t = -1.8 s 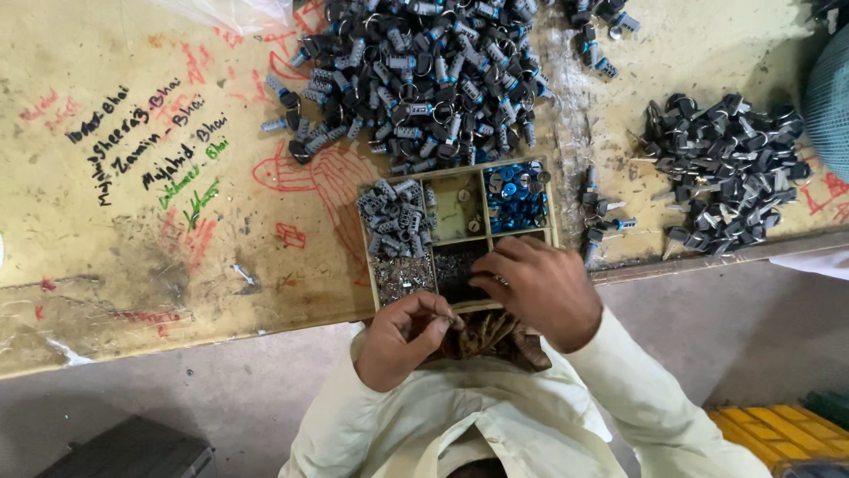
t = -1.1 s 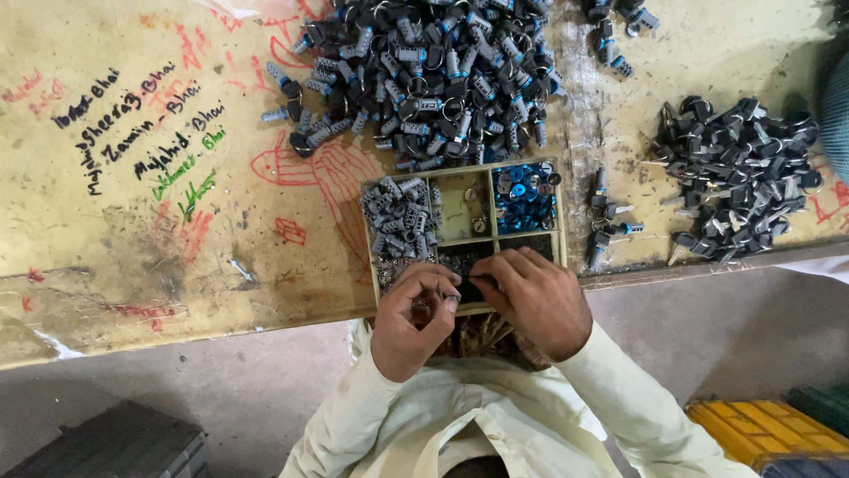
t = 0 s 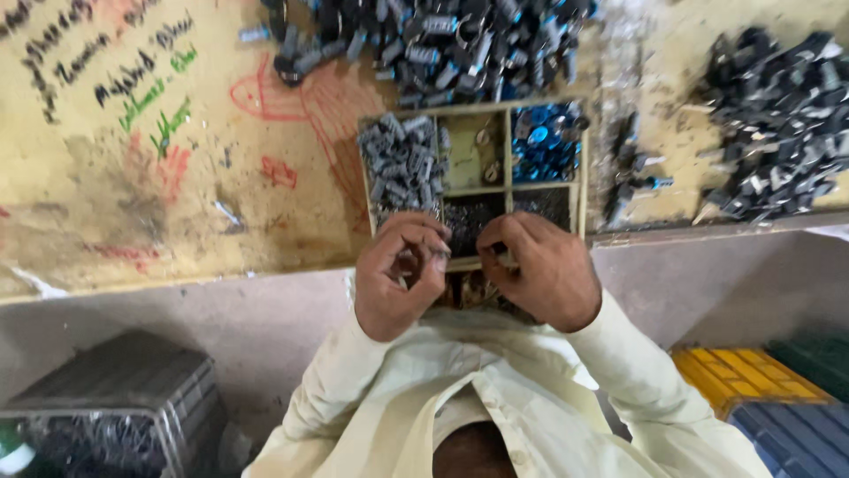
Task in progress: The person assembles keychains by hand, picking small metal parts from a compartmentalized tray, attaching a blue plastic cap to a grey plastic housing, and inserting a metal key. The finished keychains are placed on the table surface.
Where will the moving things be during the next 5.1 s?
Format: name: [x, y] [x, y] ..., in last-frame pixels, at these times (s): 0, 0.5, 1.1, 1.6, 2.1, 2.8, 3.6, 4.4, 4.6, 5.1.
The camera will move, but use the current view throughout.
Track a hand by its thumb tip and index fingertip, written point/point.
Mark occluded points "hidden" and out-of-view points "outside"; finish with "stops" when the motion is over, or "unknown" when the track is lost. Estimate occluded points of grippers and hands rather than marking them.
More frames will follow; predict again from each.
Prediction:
grey plastic lock housing: hidden hidden hidden hidden hidden hidden [499, 274] [480, 259] [458, 293] [446, 266]
blue lock cap: [484, 137] [484, 137] [484, 137] [484, 137] [484, 137] [484, 137] [484, 137] [484, 137] [484, 137] [487, 208]
small metal lock part: [439, 252] [438, 265] [474, 256] [493, 247] [469, 254] [439, 263] [485, 275] hidden hidden hidden
left hand: [437, 262]/[437, 252] [440, 274]/[437, 262] [471, 263]/[475, 258] [483, 250]/[501, 251] [461, 260]/[466, 254] [434, 273]/[433, 262] [473, 284]/[469, 272] [469, 279]/[464, 252] [447, 317]/[453, 281] [443, 288]/[440, 252]
right hand: [488, 258]/[491, 239] [486, 259]/[475, 246] [530, 245]/[532, 234] [499, 255]/[515, 249] [481, 266]/[488, 255] [445, 154]/[444, 142] [502, 281]/[509, 262] [486, 268]/[489, 251] [453, 307]/[461, 298] [467, 184]/[467, 175]

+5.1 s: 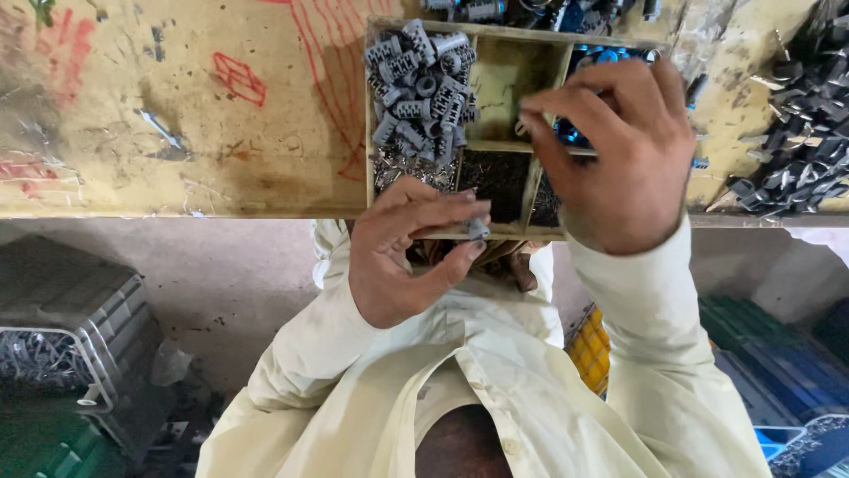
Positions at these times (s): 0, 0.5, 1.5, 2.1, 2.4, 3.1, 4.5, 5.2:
grey plastic lock housing: [478, 227] [515, 234] [541, 270] [557, 255] [565, 264] hidden hidden hidden
blue lock cap: [519, 160] [509, 226] [546, 275] [561, 256] [564, 262] hidden hidden hidden
key ring with black keys and lock cylinders: [677, 140] [677, 140] [677, 140] [697, 147] [768, 206] [541, 246] hidden hidden
left hand: [469, 252]/[474, 209] [504, 254]/[516, 215] [538, 291]/[558, 261] [558, 278]/[576, 247] [565, 276]/[581, 257] [511, 278]/[523, 262] [443, 265]/[447, 259] [451, 282]/[451, 265]
right hand: [527, 123]/[534, 112] [538, 233]/[545, 218] [611, 216]/[623, 193] [696, 173]/[726, 144] [755, 261]/[789, 231] [550, 288]/[592, 283] [506, 220]/[516, 207] [506, 220]/[515, 205]

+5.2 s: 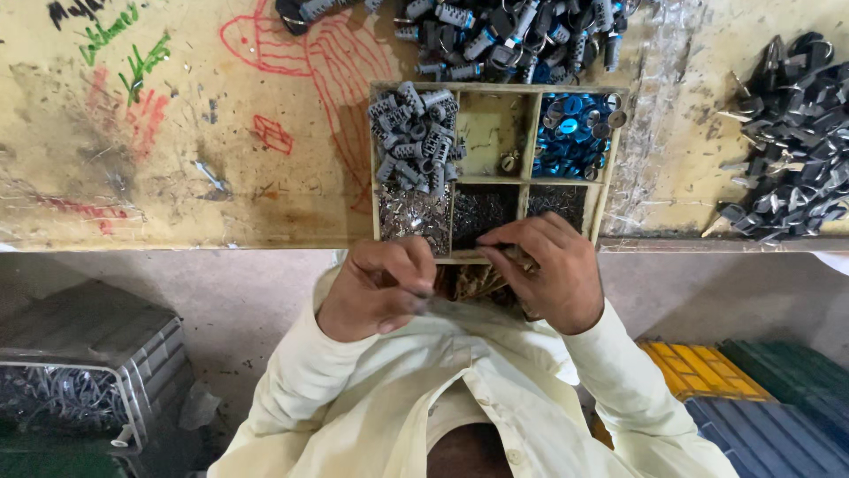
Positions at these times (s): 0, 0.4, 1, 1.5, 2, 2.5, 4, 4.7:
grey plastic lock housing: hidden hidden hidden hidden hidden hidden [427, 173] [499, 272]
small metal lock part: hidden [484, 249] [505, 256] [500, 260] [500, 262] [522, 262] [393, 241] [485, 268]
left hand: [427, 299]/[426, 284] [472, 255]/[480, 237] [487, 261]/[499, 241] [486, 268]/[489, 252] [493, 274]/[494, 258] [513, 274]/[517, 259] [385, 248]/[387, 235] [482, 279]/[471, 270]
right hand: [487, 252]/[492, 239] [507, 268]/[517, 256] [522, 260]/[518, 257] [508, 254]/[535, 247] [533, 237]/[539, 229] [565, 246]/[576, 240] [460, 200]/[431, 186] [507, 275]/[519, 258]

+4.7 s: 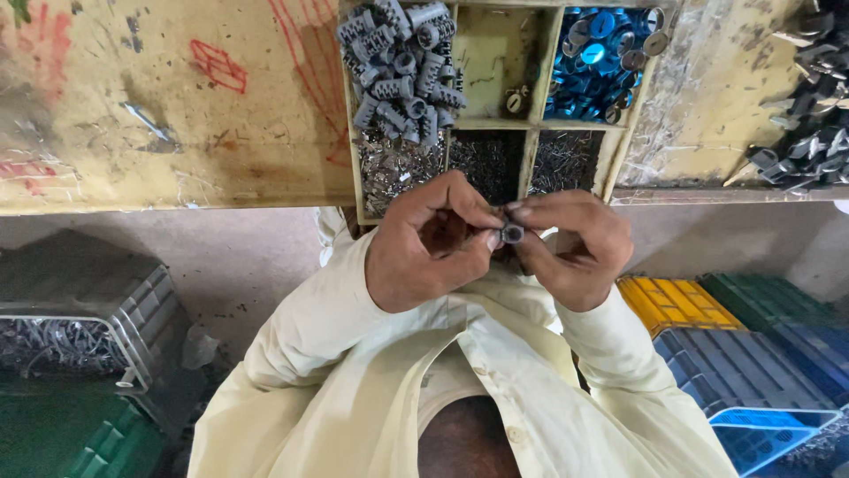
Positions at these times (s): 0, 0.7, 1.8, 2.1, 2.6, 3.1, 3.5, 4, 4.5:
grey plastic lock housing: [512, 234] [539, 251] [501, 212] [509, 219] [510, 222] [510, 225] [532, 222] [519, 214] [515, 200]
blue lock cap: [513, 102] [513, 102] [507, 198] [518, 208] [516, 248] [529, 223] [543, 226] [533, 218] [532, 205]
left hand: [494, 245]/[480, 234] [515, 268]/[522, 242] [492, 229]/[504, 193] [493, 236]/[509, 197] [505, 284]/[514, 252] [518, 244]/[534, 215] [532, 244]/[550, 214] [517, 232]/[534, 204] [515, 219]/[530, 192]
right hand: [519, 234]/[536, 216] [507, 253]/[537, 246] [528, 207]/[537, 184] [546, 211]/[548, 198] [532, 243]/[547, 234] [765, 113]/[818, 75] [802, 88]/outside outside [803, 134]/[820, 128]

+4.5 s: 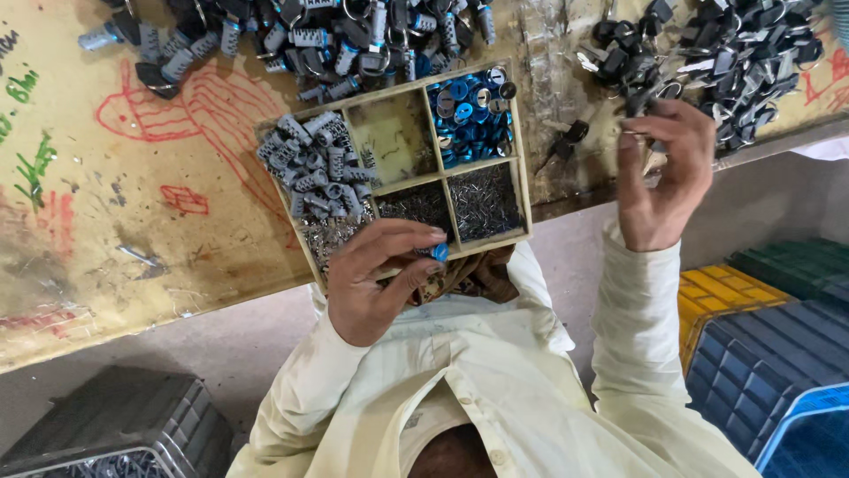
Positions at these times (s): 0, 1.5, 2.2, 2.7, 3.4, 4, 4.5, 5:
grey plastic lock housing: [422, 251] [410, 285] hidden hidden hidden hidden hidden hidden
blue lock cap: [439, 251] [436, 280] [519, 155] stops
black-headed keys on a ring: [639, 109] [456, 280] [550, 149] stops
small metal lock part: hidden hidden hidden hidden [415, 277] [418, 270] [417, 265] [434, 263]
left hand: [429, 266]/[431, 241] [421, 299]/[422, 271] [348, 290]/[342, 278] [347, 273]/[344, 260] [397, 287]/[401, 263] [409, 284]/[404, 269] [409, 277]/[410, 263] [425, 278]/[419, 261]
right hand: [634, 130]/[641, 124] [466, 279]/[468, 259] [395, 250]/[388, 240] [414, 258]/[414, 246] [433, 274]/[429, 268] [432, 269]/[439, 260] [455, 251]/[436, 242] [489, 222]/[491, 214]

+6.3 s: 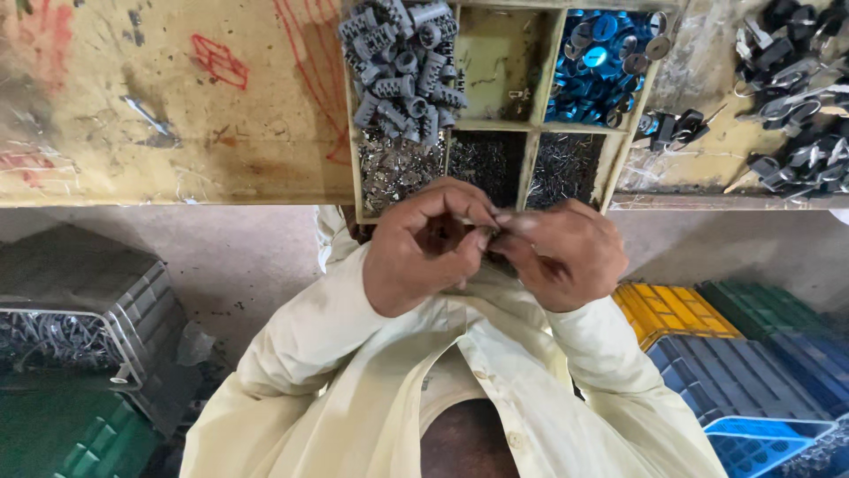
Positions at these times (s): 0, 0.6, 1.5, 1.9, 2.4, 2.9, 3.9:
grey plastic lock housing: hidden [490, 162] [495, 211] [495, 245] [512, 222] [531, 218] [533, 272]
blue lock cap: hidden hidden hidden hidden hidden [545, 207] [553, 277]
small metal lock part: [490, 230] [440, 213] hidden hidden hidden hidden hidden
left hand: [479, 242]/[487, 228] [424, 225]/[425, 206] [482, 230]/[476, 205] [478, 258]/[497, 234] [498, 247]/[513, 210] [512, 247]/[533, 198] [538, 297]/[559, 259]
right hand: [497, 227]/[510, 219] [486, 174]/[511, 113] [506, 225]/[514, 206] [501, 262]/[522, 262] [607, 93]/[620, 78] [559, 207]/[574, 196] [656, 175]/[673, 153]

